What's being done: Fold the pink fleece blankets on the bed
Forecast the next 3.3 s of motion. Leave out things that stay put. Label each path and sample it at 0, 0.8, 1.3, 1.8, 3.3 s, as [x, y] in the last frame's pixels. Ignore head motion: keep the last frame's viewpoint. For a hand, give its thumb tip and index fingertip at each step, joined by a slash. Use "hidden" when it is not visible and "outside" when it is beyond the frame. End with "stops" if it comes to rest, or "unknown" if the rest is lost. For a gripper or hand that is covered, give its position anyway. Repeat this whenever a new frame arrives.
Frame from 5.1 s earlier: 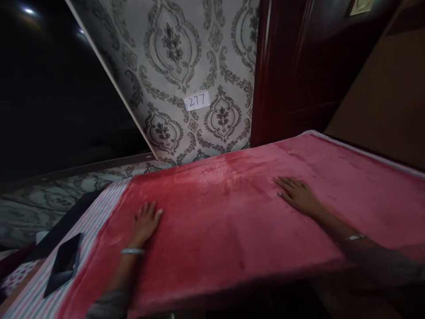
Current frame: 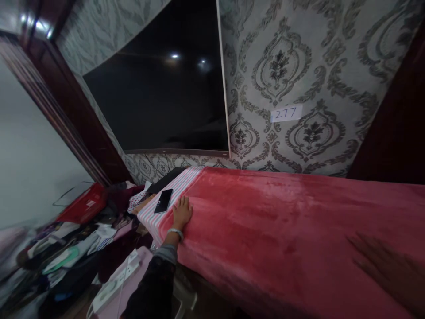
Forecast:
pink fleece blanket: [315, 230] [315, 230] [315, 230] [297, 221] [326, 242]
left hand: [191, 205]/[187, 198] [185, 201]/[182, 193] [186, 198]/[185, 192] [184, 197]/[185, 194] [167, 177]/[167, 176]

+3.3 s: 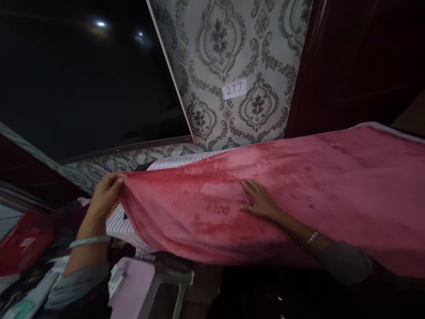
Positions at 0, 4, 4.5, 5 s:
pink fleece blanket: [272, 191] [246, 168] [279, 170] [277, 167]
left hand: [123, 179]/[123, 178] [161, 203]/[157, 207] [165, 204]/[162, 212] [163, 202]/[158, 207]

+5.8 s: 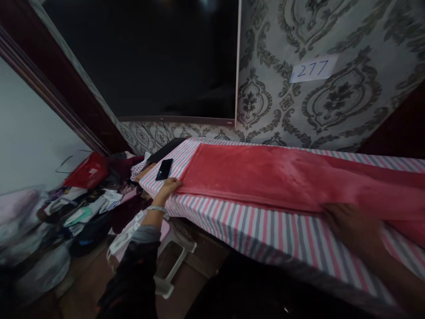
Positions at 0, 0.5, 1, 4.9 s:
pink fleece blanket: [319, 184] [339, 181] [341, 190] [293, 173]
left hand: [181, 183]/[178, 185] [187, 180]/[182, 179] [175, 177]/[171, 179] [254, 162]/[252, 156]
right hand: [323, 209]/[310, 205] [330, 208]/[317, 197] [345, 221]/[331, 214] [321, 219]/[315, 204]

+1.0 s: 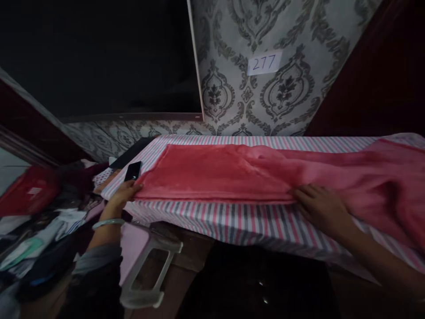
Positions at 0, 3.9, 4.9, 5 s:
pink fleece blanket: [292, 173] [257, 162] [263, 167] [264, 167]
left hand: [145, 185]/[140, 187] [224, 157]/[223, 150] [243, 159]/[237, 153] [243, 159]/[237, 153]
right hand: [298, 198]/[288, 193] [281, 200]/[276, 188] unknown

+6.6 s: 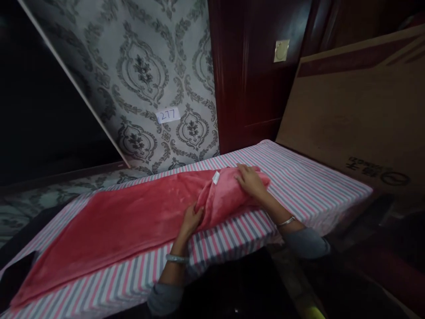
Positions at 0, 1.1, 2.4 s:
left hand: [204, 205]/[203, 204] [232, 192]/[233, 182] [228, 201]/[230, 193]
right hand: [236, 176]/[233, 166] [258, 213]/[250, 208] [248, 171]/[245, 164]

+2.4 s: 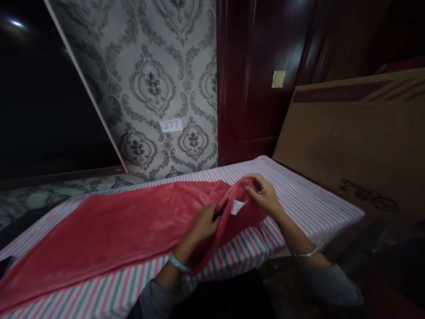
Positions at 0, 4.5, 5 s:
pink fleece blanket: [173, 217] [180, 204] [195, 204]
left hand: [223, 215]/[226, 207] [176, 233]/[178, 232] [199, 191]/[199, 191]

